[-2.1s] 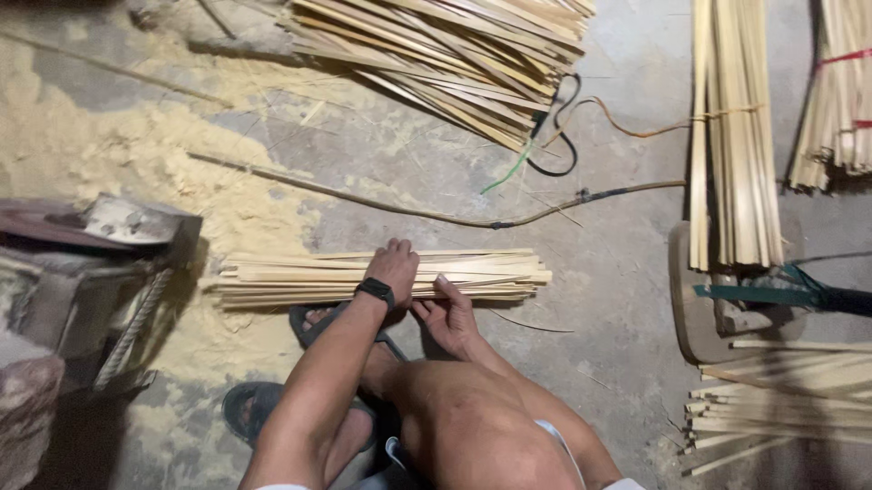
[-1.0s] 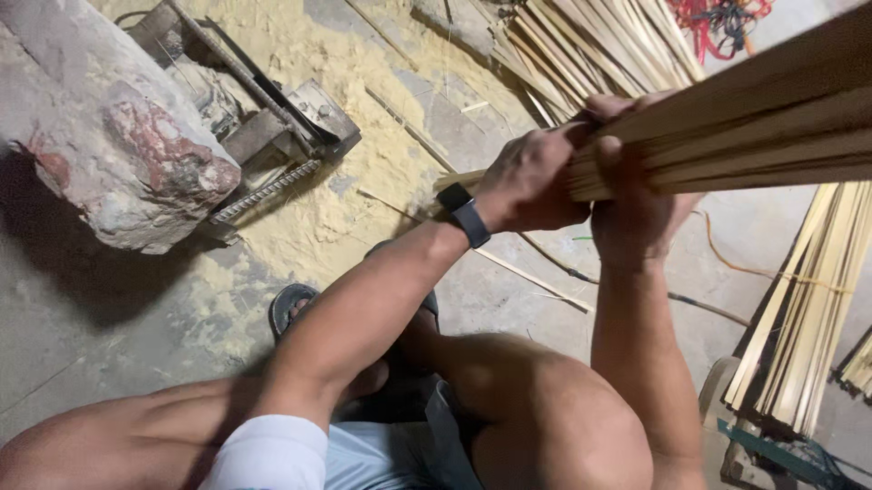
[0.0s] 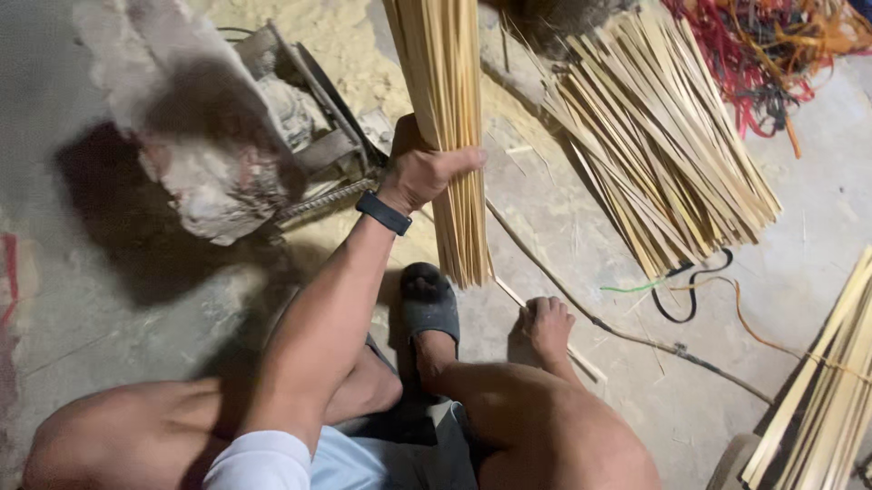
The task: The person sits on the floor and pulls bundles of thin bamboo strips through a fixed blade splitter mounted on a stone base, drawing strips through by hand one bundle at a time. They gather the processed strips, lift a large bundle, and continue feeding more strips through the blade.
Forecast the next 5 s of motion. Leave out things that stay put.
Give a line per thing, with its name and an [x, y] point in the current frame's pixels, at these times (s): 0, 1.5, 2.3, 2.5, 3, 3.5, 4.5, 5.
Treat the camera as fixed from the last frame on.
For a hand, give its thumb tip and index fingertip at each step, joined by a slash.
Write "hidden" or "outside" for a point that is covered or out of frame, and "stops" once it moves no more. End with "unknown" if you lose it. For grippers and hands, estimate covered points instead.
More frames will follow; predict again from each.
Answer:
loose bundle of bamboo strips: [443, 116] [4, 186] [14, 210] [31, 255] [27, 285] [17, 293] stops
compact bundle of bamboo strips: hidden outside outside outside outside outside [191, 398] [175, 397]
compact bundle of bamboo strips with black ties: hidden outside outside outside outside outside [225, 387] [214, 406]
black rubber tie: hidden outside outside outside outside outside [221, 258] [211, 265]
single bamboo strip: [525, 308] outside outside outside hidden hidden hidden hidden
left hand: [480, 154]/[476, 148] [50, 298]/[16, 277] [163, 257]/[163, 237] [120, 327]/[149, 311] [184, 349]/[144, 343] outside [243, 441]/[222, 433] [207, 407]/[182, 402]
right hand: [525, 305]/[532, 300] [178, 274]/[167, 278] [143, 283]/[143, 285] [120, 316]/[122, 316] [116, 330]/[105, 326] [243, 303]/[244, 298] [375, 270]/[366, 253] [428, 215]/[422, 205]

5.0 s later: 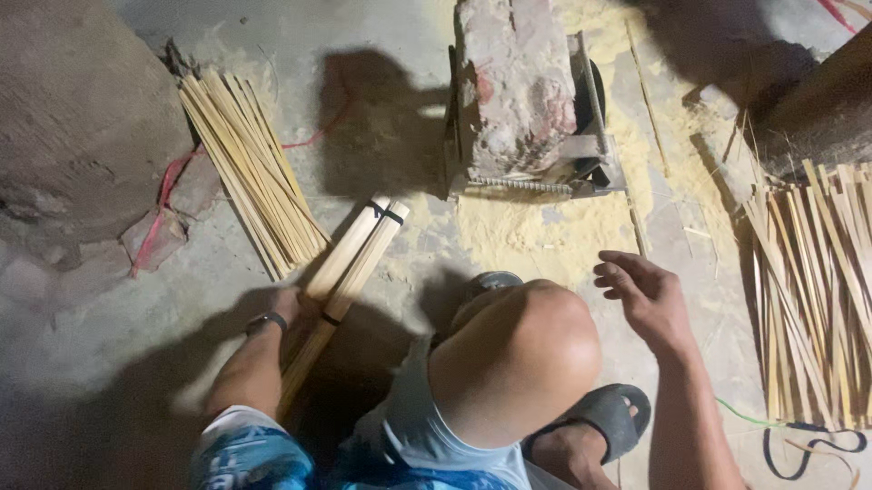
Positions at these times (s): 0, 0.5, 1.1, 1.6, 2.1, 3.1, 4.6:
compact bundle of bamboo strips: [316, 293] [343, 230] [619, 162] outside outside [755, 350] [636, 382]
black rubber tie: [376, 208] [484, 88] [782, 195] outside outside stops
orange plastic tie: hidden [311, 234] [530, 126] [786, 132] [781, 406] [689, 384] outside
left hand: [314, 313]/[299, 298] [324, 253]/[307, 206] [506, 140]/[524, 124] [769, 236]/[820, 194] [829, 450]/[859, 420] [751, 329]/[741, 324] [612, 292]/[616, 293]
right hand: [607, 268]/[600, 256] [566, 209]/[572, 186] outside outside [745, 477]/[780, 443] [763, 454]/[763, 456] [610, 467]/[623, 453]

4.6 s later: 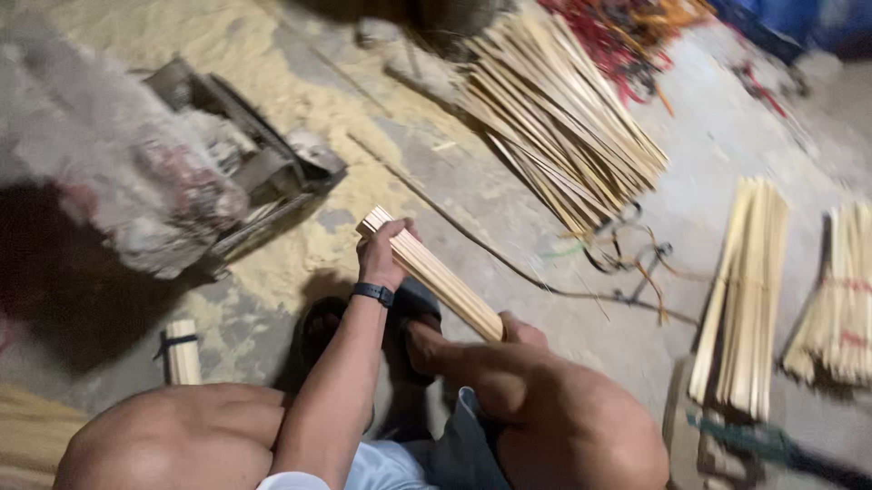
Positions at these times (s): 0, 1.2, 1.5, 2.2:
compact bundle of bamboo strips: [443, 282] [390, 274] stops
left hand: [399, 222]/[405, 220] [344, 222]/[349, 218] [352, 221]/[351, 216] [344, 224]/[354, 222]
right hand: [485, 348]/[490, 329] [338, 204]/[342, 194] [379, 224]/[377, 212] [350, 208]/[350, 202]

